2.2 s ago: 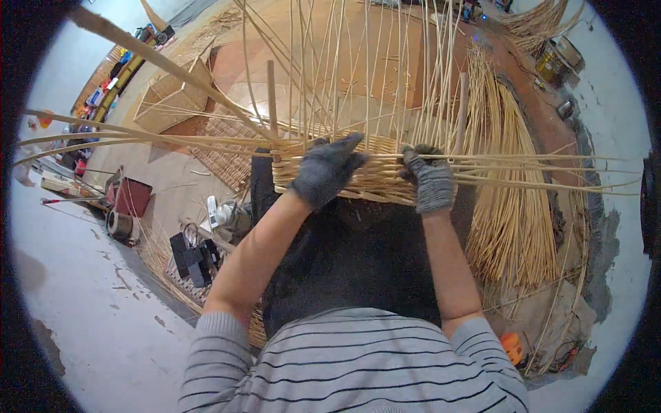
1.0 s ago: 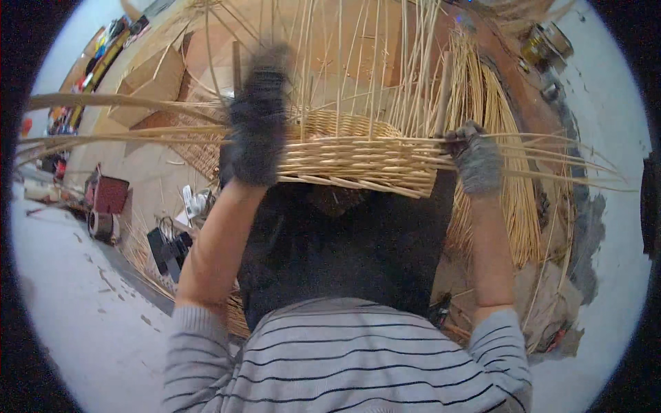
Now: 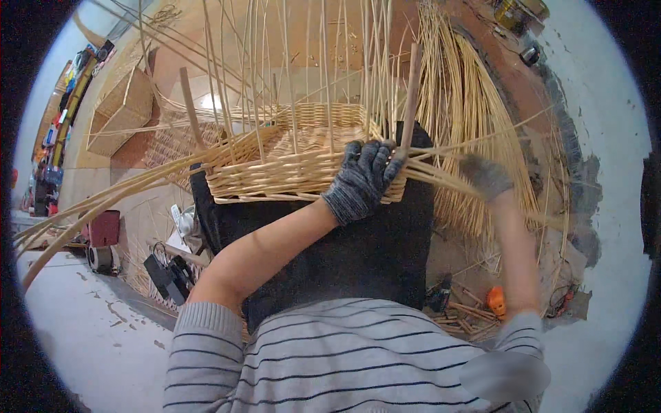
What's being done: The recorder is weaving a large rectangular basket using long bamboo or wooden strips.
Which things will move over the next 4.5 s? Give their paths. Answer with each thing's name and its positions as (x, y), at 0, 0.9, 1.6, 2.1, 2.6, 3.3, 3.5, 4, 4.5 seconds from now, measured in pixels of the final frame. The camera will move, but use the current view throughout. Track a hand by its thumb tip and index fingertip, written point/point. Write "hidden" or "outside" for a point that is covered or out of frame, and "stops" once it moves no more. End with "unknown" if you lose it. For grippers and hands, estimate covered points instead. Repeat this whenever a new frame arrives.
partly woven rectangular wicker basket: (302, 163) (307, 166) (294, 177) (273, 176) (238, 194) (269, 176) (275, 176) (269, 181) (286, 173)
left hand: (387, 187)/(399, 148) (481, 180)/(477, 175) (361, 49)/(361, 46) (223, 178)/(214, 163) (225, 158)/(224, 147) (232, 178)/(229, 155) (239, 173)/(227, 158) (204, 179)/(192, 174) (251, 141)/(245, 127)
right hand: (475, 144)/(466, 146) (399, 115)/(403, 116) (353, 134)/(362, 122) (298, 198)/(292, 165) (184, 188)/(188, 174) (302, 134)/(303, 139) (240, 82)/(235, 54) (313, 131)/(316, 122) (282, 145)/(287, 145)

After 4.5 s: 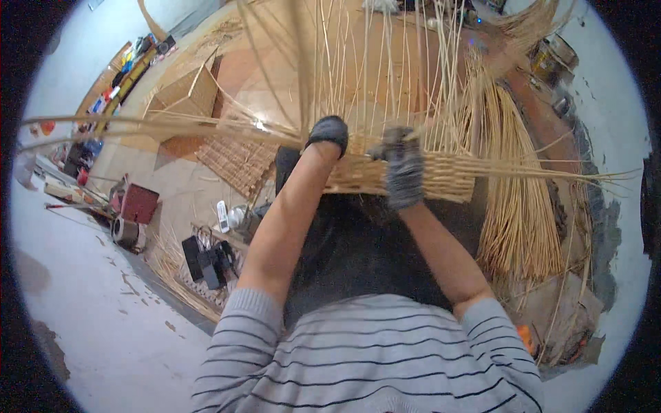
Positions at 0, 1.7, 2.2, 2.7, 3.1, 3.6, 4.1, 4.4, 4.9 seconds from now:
partly woven rectangular wicker basket: (372, 173) (377, 167) (376, 159) (351, 169) (360, 164) (369, 172) (378, 163) (389, 163) (379, 163)
left hand: (336, 143)/(332, 130) (440, 180)/(419, 151) (304, 98)/(309, 98) (314, 98)/(314, 108) (299, 123)/(297, 119) (325, 156)/(304, 146) (358, 153)/(346, 148) (357, 139)/(346, 143) (354, 136)/(352, 110)
right hand: (387, 142)/(388, 144) (456, 103)/(460, 101) (362, 92)/(359, 92) (352, 94)/(354, 101) (424, 140)/(415, 155) (371, 120)/(370, 132) (423, 134)/(421, 134) (369, 77)/(377, 60) (442, 118)/(437, 119)

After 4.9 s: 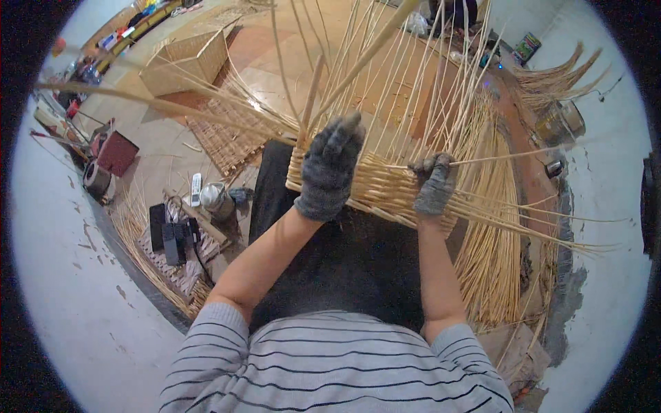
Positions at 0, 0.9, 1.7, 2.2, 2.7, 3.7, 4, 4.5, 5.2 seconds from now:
partly woven rectangular wicker basket: (372, 186) (388, 190) (399, 193) (382, 187) (382, 188) (425, 157) (396, 187) (371, 190) (373, 178)
left hand: (356, 154)/(362, 128) (405, 175)/(396, 174) (439, 137)/(421, 98) (459, 200)/(442, 186) (304, 131)/(314, 127) (329, 77)/(339, 80) (335, 109)/(343, 108) (339, 150)/(326, 136) (306, 94)/(345, 106)
right hand: (446, 157)/(440, 157) (468, 179)/(476, 179) (492, 178)/(495, 173) (470, 139)/(492, 119) (470, 180)/(481, 184) (508, 145)/(513, 156) (483, 193)/(493, 192) (307, 125)/(309, 118) (409, 170)/(413, 165)

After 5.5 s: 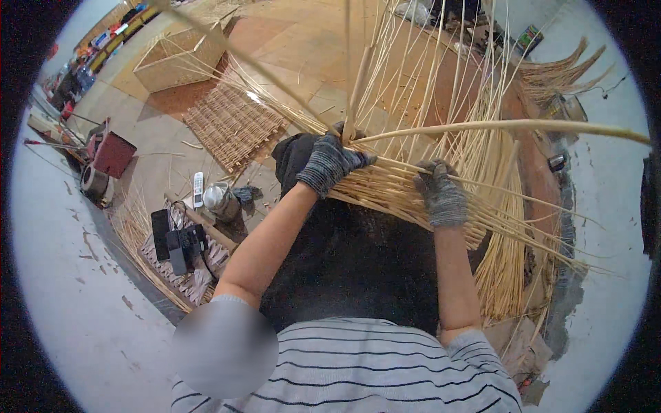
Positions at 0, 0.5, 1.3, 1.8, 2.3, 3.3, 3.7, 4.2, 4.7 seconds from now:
partly woven rectangular wicker basket: (393, 188) (395, 192) (390, 188) (402, 190) (391, 186) (416, 191) (430, 203) (411, 206) (436, 204)
left hand: (376, 163)/(356, 142) (376, 163)/(351, 141) (365, 148)/(352, 142) (353, 161)/(347, 145) (372, 132)/(379, 118) (425, 140)/(391, 110) (474, 161)/(460, 135) (458, 183)/(434, 184) (441, 200)/(440, 167)
right hand: (442, 165)/(436, 161) (438, 178)/(436, 171) (382, 99)/(402, 65) (460, 157)/(460, 161) (453, 163)/(452, 166) (515, 182)/(522, 166) (516, 204)/(517, 203) (509, 126)/(510, 121) (526, 226)/(521, 223)

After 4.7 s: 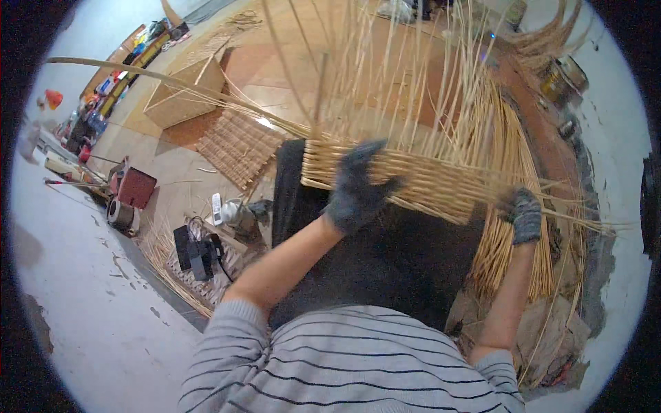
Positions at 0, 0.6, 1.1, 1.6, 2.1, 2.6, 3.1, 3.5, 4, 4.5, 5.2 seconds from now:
partly woven rectangular wicker basket: (393, 181) (300, 172) (342, 184) (374, 173) (334, 155) (355, 171) (347, 170) (355, 176) (358, 176) (358, 181) (371, 183)
left hand: (395, 175)/(380, 144) (318, 97)/(283, 62) (320, 168)/(300, 148) (307, 156)/(304, 156) (286, 151)/(297, 157) (316, 121)/(317, 123) (327, 125)/(314, 109) (312, 163)/(302, 157) (343, 161)/(330, 159) (343, 150)/(331, 156) (396, 156)/(378, 160)
right hand: (507, 182)/(500, 180) (320, 134)/(310, 137) (320, 121)/(312, 138) (278, 165)/(287, 153) (311, 67)/(312, 67) (279, 87)/(301, 101) (425, 125)/(413, 130) (374, 128)/(369, 140) (415, 136)/(407, 142) (407, 120)/(412, 108) (434, 97)/(441, 86)

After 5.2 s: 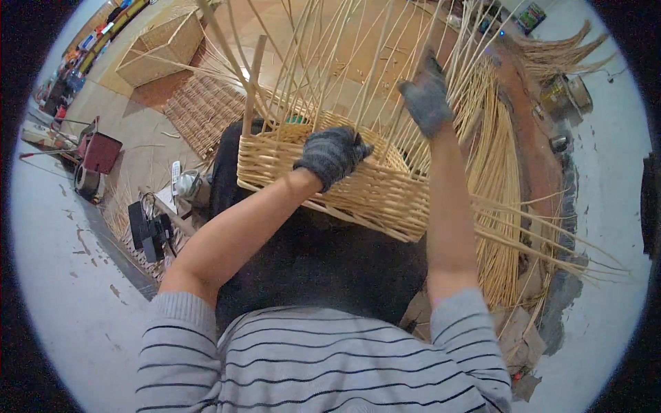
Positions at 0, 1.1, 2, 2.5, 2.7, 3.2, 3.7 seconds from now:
partly woven rectangular wicker basket: (336, 181) (335, 175) (338, 174) (356, 183) (345, 183) (335, 179) (319, 168)
left hand: (371, 155)/(351, 154) (416, 212)/(411, 164) (487, 239)/(485, 233) (459, 114)/(456, 109) (456, 141)/(468, 116) (275, 165)/(259, 135) (293, 167)/(287, 120)
right hand: (434, 97)/(447, 85) (506, 166)/(495, 169) (441, 168)/(443, 165) (426, 178)/(437, 176) (431, 180)/(439, 174) (430, 153)/(461, 130) outside/(317, 1)

